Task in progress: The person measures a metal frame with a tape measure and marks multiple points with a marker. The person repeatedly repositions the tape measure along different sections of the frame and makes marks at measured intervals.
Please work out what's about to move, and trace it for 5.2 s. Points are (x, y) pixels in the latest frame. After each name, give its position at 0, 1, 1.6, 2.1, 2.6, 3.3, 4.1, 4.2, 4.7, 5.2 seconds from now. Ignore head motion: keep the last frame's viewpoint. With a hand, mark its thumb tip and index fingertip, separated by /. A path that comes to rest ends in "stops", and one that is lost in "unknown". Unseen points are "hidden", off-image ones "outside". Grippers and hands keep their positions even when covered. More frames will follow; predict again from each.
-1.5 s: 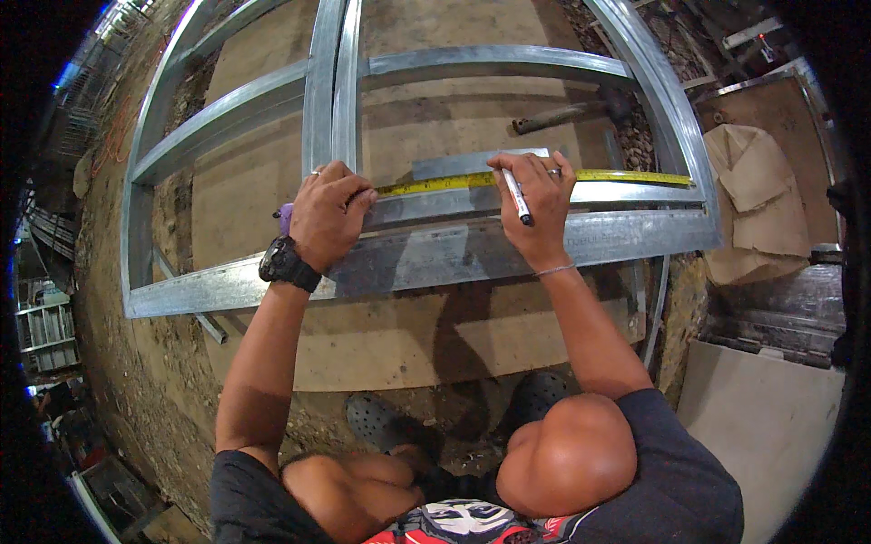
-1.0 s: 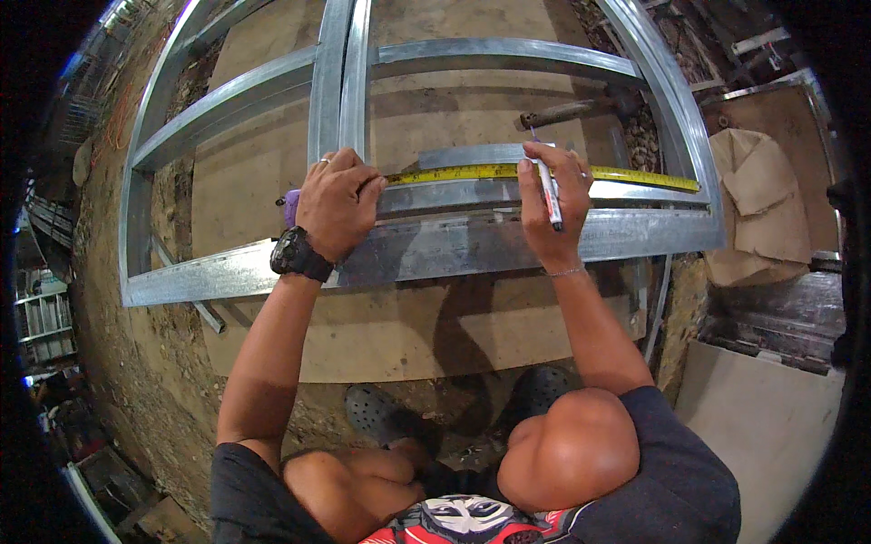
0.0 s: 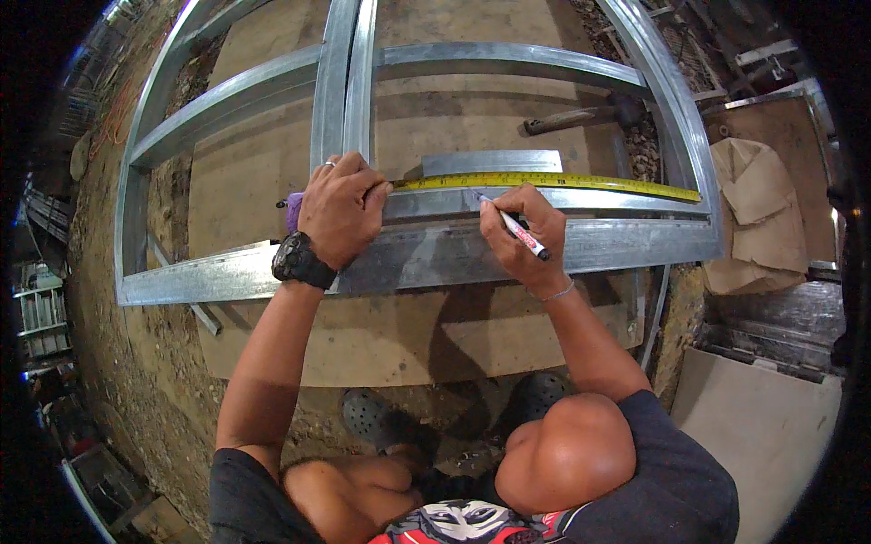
purple and yellow tape measure: (305, 208) (306, 210) (307, 209) (307, 209) (306, 210) (307, 209) (328, 193) stops
white marker pen: (517, 230) (496, 227) (474, 226) (473, 224) (471, 225) (493, 193) (481, 191) (480, 191) (486, 186) (478, 182)
left hand: (384, 189)/(381, 184) (385, 189)/(382, 185) (388, 190)/(387, 187) (389, 190)/(386, 187) (389, 190)/(386, 188) (387, 190)/(385, 187) (351, 195)/(347, 183) (353, 192)/(349, 182) stops
right hand: (483, 206)/(496, 211) (465, 206)/(477, 208) (442, 209)/(457, 212) (441, 208)/(455, 211) (441, 205)/(455, 209) (469, 178)/(468, 155) (471, 182)/(460, 163) stops

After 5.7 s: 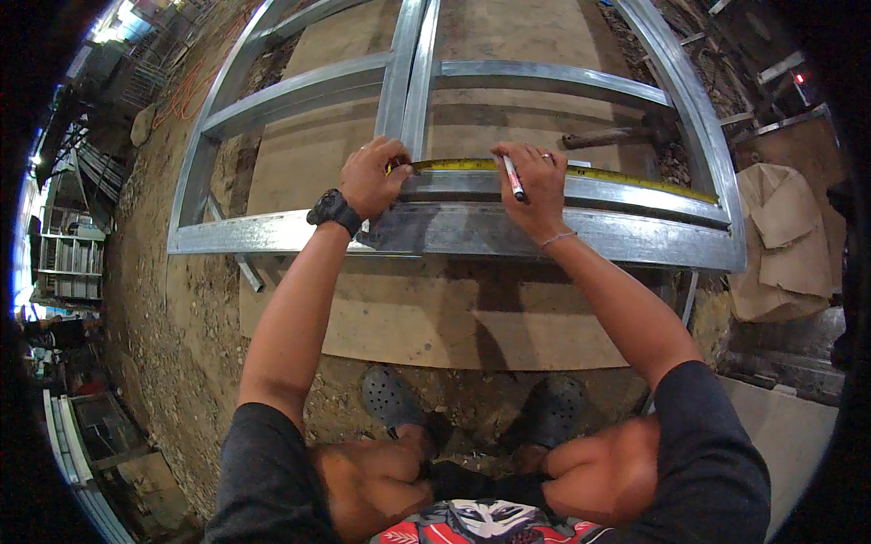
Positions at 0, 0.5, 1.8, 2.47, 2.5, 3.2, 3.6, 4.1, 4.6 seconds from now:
white marker pen: (512, 175) (494, 173) (537, 179) (540, 182) (541, 182) (542, 176) (543, 176) (544, 175) (559, 173)
right hand: (502, 163)/(498, 152) (496, 166)/(489, 148) (531, 163)/(531, 147) (534, 166)/(534, 149) (534, 166)/(535, 149) (540, 170)/(539, 143) (539, 166)/(539, 144) (543, 168)/(541, 142) (553, 157)/(551, 137)

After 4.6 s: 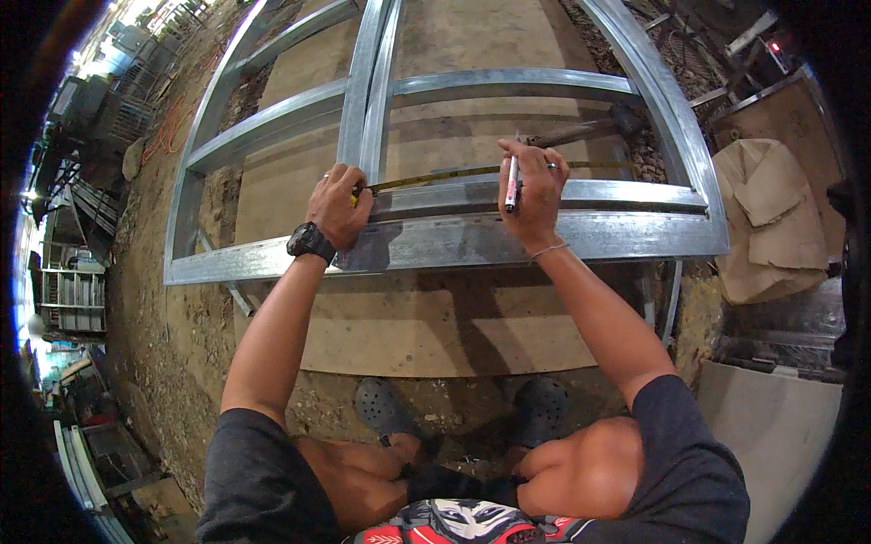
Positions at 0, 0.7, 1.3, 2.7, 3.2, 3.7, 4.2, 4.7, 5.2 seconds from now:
white marker pen: (513, 178) (508, 180) (495, 191) (501, 186) (504, 187) (504, 188) (505, 185) (497, 189) (567, 230)
right hand: (506, 163)/(501, 144) (501, 169)/(495, 147) (492, 184)/(483, 161) (494, 181)/(490, 160) (495, 182)/(491, 161) (498, 180)/(493, 161) (498, 179)/(494, 161) (492, 179)/(489, 155) (551, 200)/(562, 180)

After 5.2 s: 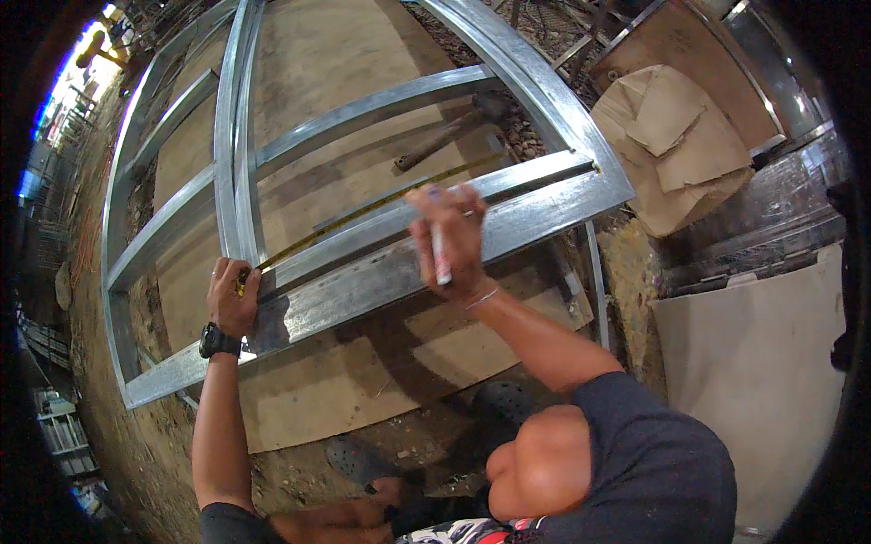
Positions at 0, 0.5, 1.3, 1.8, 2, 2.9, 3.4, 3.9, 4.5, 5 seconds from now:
purple and yellow tape measure: (241, 282) (244, 286) (235, 300) (235, 300) (235, 300) (235, 300) (235, 300) (235, 300) (241, 297) (290, 294)
white marker pen: (440, 248) (536, 178) (525, 178) (525, 176) (523, 179) (522, 178) (534, 184) (573, 207) (564, 203) (464, 267)
left hand: (254, 274)/(247, 272) (258, 282)/(246, 259) (315, 253)/(296, 258) (309, 259)/(313, 250) (295, 266)/(299, 256) (412, 211)/(392, 217) (503, 176)/(484, 182) (545, 165)/(526, 168) (258, 291)/(230, 259) (303, 293)/(274, 236)
right hand: (416, 223)/(416, 202) (519, 164)/(529, 143) (510, 163)/(512, 150) (513, 162)/(516, 149) (508, 163)/(514, 150) (507, 161)/(512, 151) (528, 160)/(528, 154) (575, 179)/(578, 169) (567, 177)/(566, 168) (435, 247)/(440, 223)

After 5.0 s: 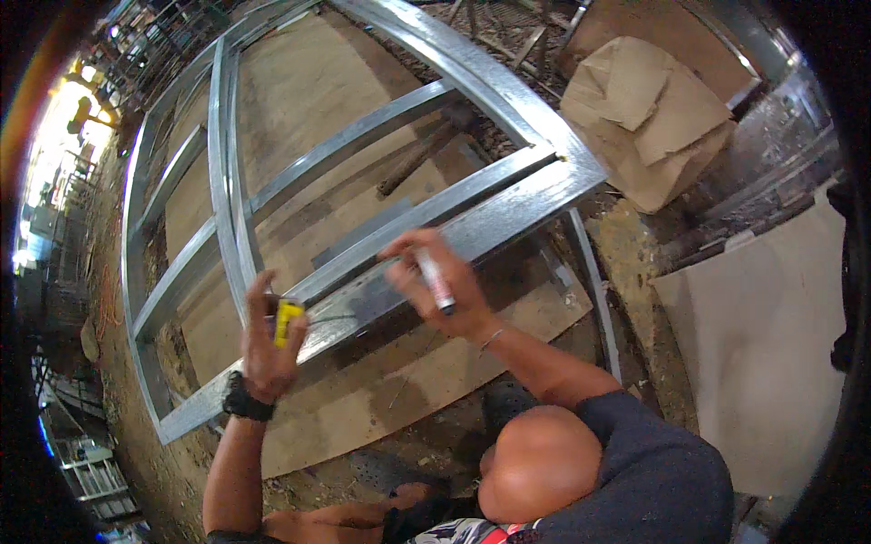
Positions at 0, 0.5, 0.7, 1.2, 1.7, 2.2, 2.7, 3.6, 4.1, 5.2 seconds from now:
purple and yellow tape measure: (282, 322) (358, 331) (267, 321) (251, 326) (257, 311) (250, 312) stops
white marker pen: (433, 279) (424, 290) (519, 190) (540, 144) (541, 150) (512, 166) (523, 159) (535, 147) stops
left hand: (299, 320)/(268, 276) (369, 336)/(356, 294) (279, 323)/(274, 306) (255, 323)/(251, 313) (260, 307)/(262, 300) (261, 308)/(262, 299) (262, 318)/(252, 303) (258, 304)/(262, 296) stops
right hand: (404, 265)/(405, 243) (396, 304)/(397, 280) (477, 192)/(481, 178) (521, 139)/(521, 129) (527, 144)/(521, 126) (497, 151)/(489, 146) (501, 154)/(491, 141) (517, 138)/(514, 130) stops

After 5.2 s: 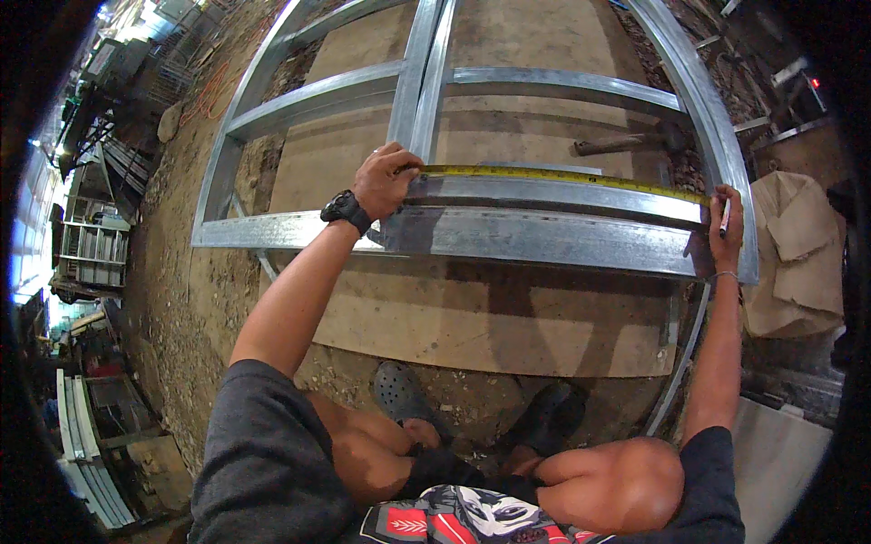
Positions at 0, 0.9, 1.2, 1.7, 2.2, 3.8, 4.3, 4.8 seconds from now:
right hand: (716, 197)/(719, 186) (727, 202)/(731, 188) stops

